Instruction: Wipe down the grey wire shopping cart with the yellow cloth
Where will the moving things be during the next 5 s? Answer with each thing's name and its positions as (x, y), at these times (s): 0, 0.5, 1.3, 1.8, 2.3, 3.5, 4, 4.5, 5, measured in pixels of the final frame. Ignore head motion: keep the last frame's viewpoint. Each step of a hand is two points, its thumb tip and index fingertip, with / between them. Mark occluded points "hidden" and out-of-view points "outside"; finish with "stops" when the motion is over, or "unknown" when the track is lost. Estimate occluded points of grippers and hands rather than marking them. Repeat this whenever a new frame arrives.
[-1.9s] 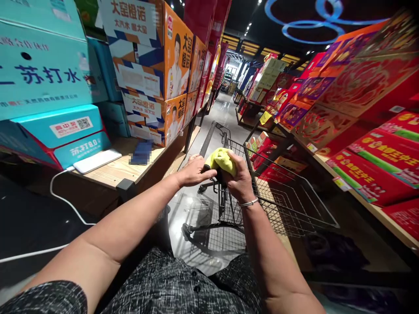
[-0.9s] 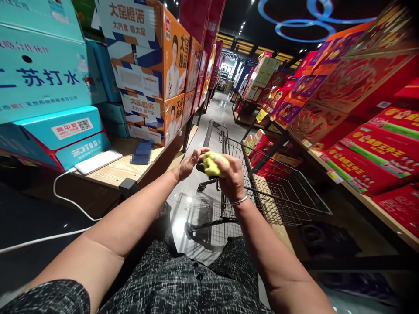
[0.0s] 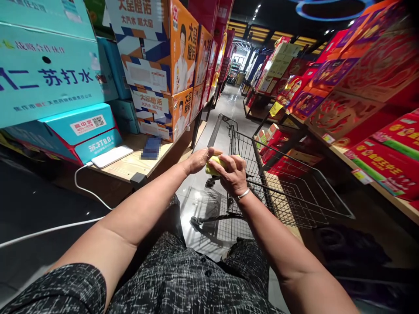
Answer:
yellow cloth: (218, 166) (233, 192) (234, 198) (232, 179) (235, 203) (261, 179) (234, 193) (246, 176) (241, 203)
grey wire shopping cart: (265, 181) (262, 176) (270, 179) (270, 178) (271, 178) (262, 172) (258, 167) (261, 162) (260, 164)
left hand: (215, 149)/(224, 157) (217, 169)/(223, 157) (218, 172)/(230, 156) (215, 170)/(225, 158) (221, 164)/(221, 156) (227, 165)/(227, 164) (225, 160)/(223, 159) (226, 159)/(228, 156) (236, 174)/(237, 166)
right hand: (220, 168)/(209, 163) (238, 193)/(230, 191) (237, 198)/(230, 198) (228, 186)/(222, 182) (233, 203)/(229, 203) (267, 190)/(264, 174) (233, 199)/(225, 195) (245, 182)/(239, 176) (239, 205)/(233, 203)

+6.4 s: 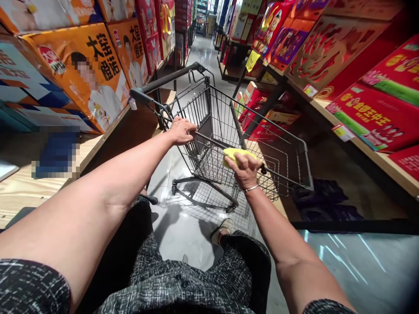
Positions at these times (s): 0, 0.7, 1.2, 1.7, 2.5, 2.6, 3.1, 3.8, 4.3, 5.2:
yellow cloth: (236, 157) (251, 160) (232, 152) (262, 172) (246, 183) (263, 177) (239, 199) (249, 199) (262, 178) (194, 189)
grey wire shopping cart: (226, 140) (225, 138) (221, 135) (221, 133) (221, 126) (221, 125) (222, 125) (222, 127) (220, 128) (218, 140)
left hand: (191, 135)/(195, 135) (197, 147)/(209, 134) (193, 141)/(206, 132) (221, 155)/(237, 142) (222, 151)/(234, 146) (220, 149)/(232, 144) (216, 148)/(226, 137) (218, 153)/(228, 139) (218, 154)/(227, 142) (198, 167)/(201, 163)
right hand: (234, 165)/(227, 159) (249, 170)/(255, 150) (239, 165)/(231, 149) (268, 184)/(263, 167) (248, 190)/(241, 182) (258, 185)/(252, 175) (235, 202)/(229, 199) (258, 209)/(248, 196) (268, 189)/(261, 171) (193, 196)/(184, 191)

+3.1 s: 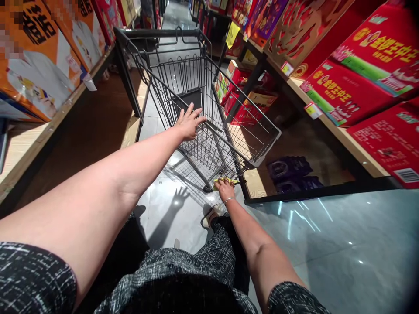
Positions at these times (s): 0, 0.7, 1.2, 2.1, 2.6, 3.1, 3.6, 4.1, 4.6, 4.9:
yellow cloth: (223, 182) (231, 181) (242, 159) (174, 177) (174, 203) (162, 187) (169, 195) (158, 186) (132, 177) (168, 191)
grey wire shopping cart: (200, 106) (200, 108) (198, 110) (196, 123) (185, 131) (174, 134) (183, 134) (181, 136) (174, 134) (178, 134)
left hand: (196, 133)/(206, 120) (198, 138)/(208, 122) (198, 139)/(207, 126) (176, 154)/(180, 150) (165, 148)/(169, 150) (148, 155)/(158, 156) (155, 166)/(155, 161) (139, 159)/(146, 157) (119, 142)/(144, 149) (136, 151)/(149, 153)
right hand: (219, 186)/(214, 183) (240, 189)/(231, 178) (247, 169)/(241, 153) (174, 185)/(163, 181) (174, 207)/(169, 209) (164, 195)/(147, 194) (165, 207)/(156, 204) (166, 192)/(150, 187) (140, 182)/(128, 179) (175, 194)/(164, 190)

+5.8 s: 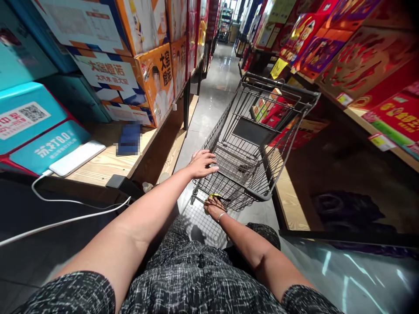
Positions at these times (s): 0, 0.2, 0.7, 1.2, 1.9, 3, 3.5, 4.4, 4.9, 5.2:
yellow cloth: (219, 194) (218, 195) (218, 194) (210, 180) (253, 174) (236, 181) (264, 154) (221, 181) (216, 188) (228, 176)
grey wire shopping cart: (247, 147) (249, 145) (249, 144) (245, 141) (245, 142) (246, 140) (242, 142) (242, 139) (241, 138) (240, 135)
left hand: (218, 168)/(217, 165) (215, 165)/(213, 163) (222, 170)/(223, 166) (215, 162)/(212, 164) (213, 160)/(210, 162) (226, 170)/(232, 167) (225, 173)/(214, 177) (204, 162)/(212, 159) (201, 160)/(210, 156) (198, 158)/(207, 149)

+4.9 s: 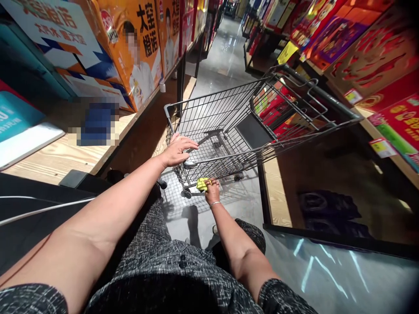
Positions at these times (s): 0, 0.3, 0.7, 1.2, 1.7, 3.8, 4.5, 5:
yellow cloth: (204, 184) (217, 173) (254, 146) (222, 152) (206, 174) (320, 178) (213, 182) hidden
grey wire shopping cart: (236, 133) (235, 129) (234, 133) (238, 132) (245, 133) (249, 149) stops
left hand: (187, 155)/(198, 151) (185, 152)/(196, 142) (209, 170)/(210, 154) (189, 153)/(197, 147) (193, 144)/(190, 142) (203, 148)/(210, 146) (220, 159)/(231, 152) (219, 159)/(230, 152)
right hand: (210, 187)/(205, 182) (222, 177)/(221, 169) (259, 151)/(256, 140) (223, 157)/(219, 151) (211, 175)/(206, 174) (316, 184)/(324, 173) (214, 183)/(210, 181) unknown

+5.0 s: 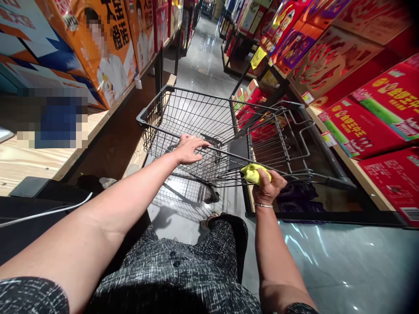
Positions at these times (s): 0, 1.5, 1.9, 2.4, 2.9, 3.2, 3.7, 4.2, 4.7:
yellow cloth: hidden hidden (271, 171) (297, 182) (292, 180) (269, 182) (274, 179) (251, 158) (258, 163)
grey wire shopping cart: (226, 144) (217, 142) (215, 143) (217, 146) (216, 145) (216, 146) (206, 140) stops
left hand: (200, 155)/(210, 148) (192, 142)/(193, 141) (190, 143)/(191, 141) (193, 150)/(192, 140) (207, 141)/(204, 143) (195, 131)/(194, 132) (264, 187)/(265, 151) (260, 167)/(249, 149) (282, 163)/(265, 150)

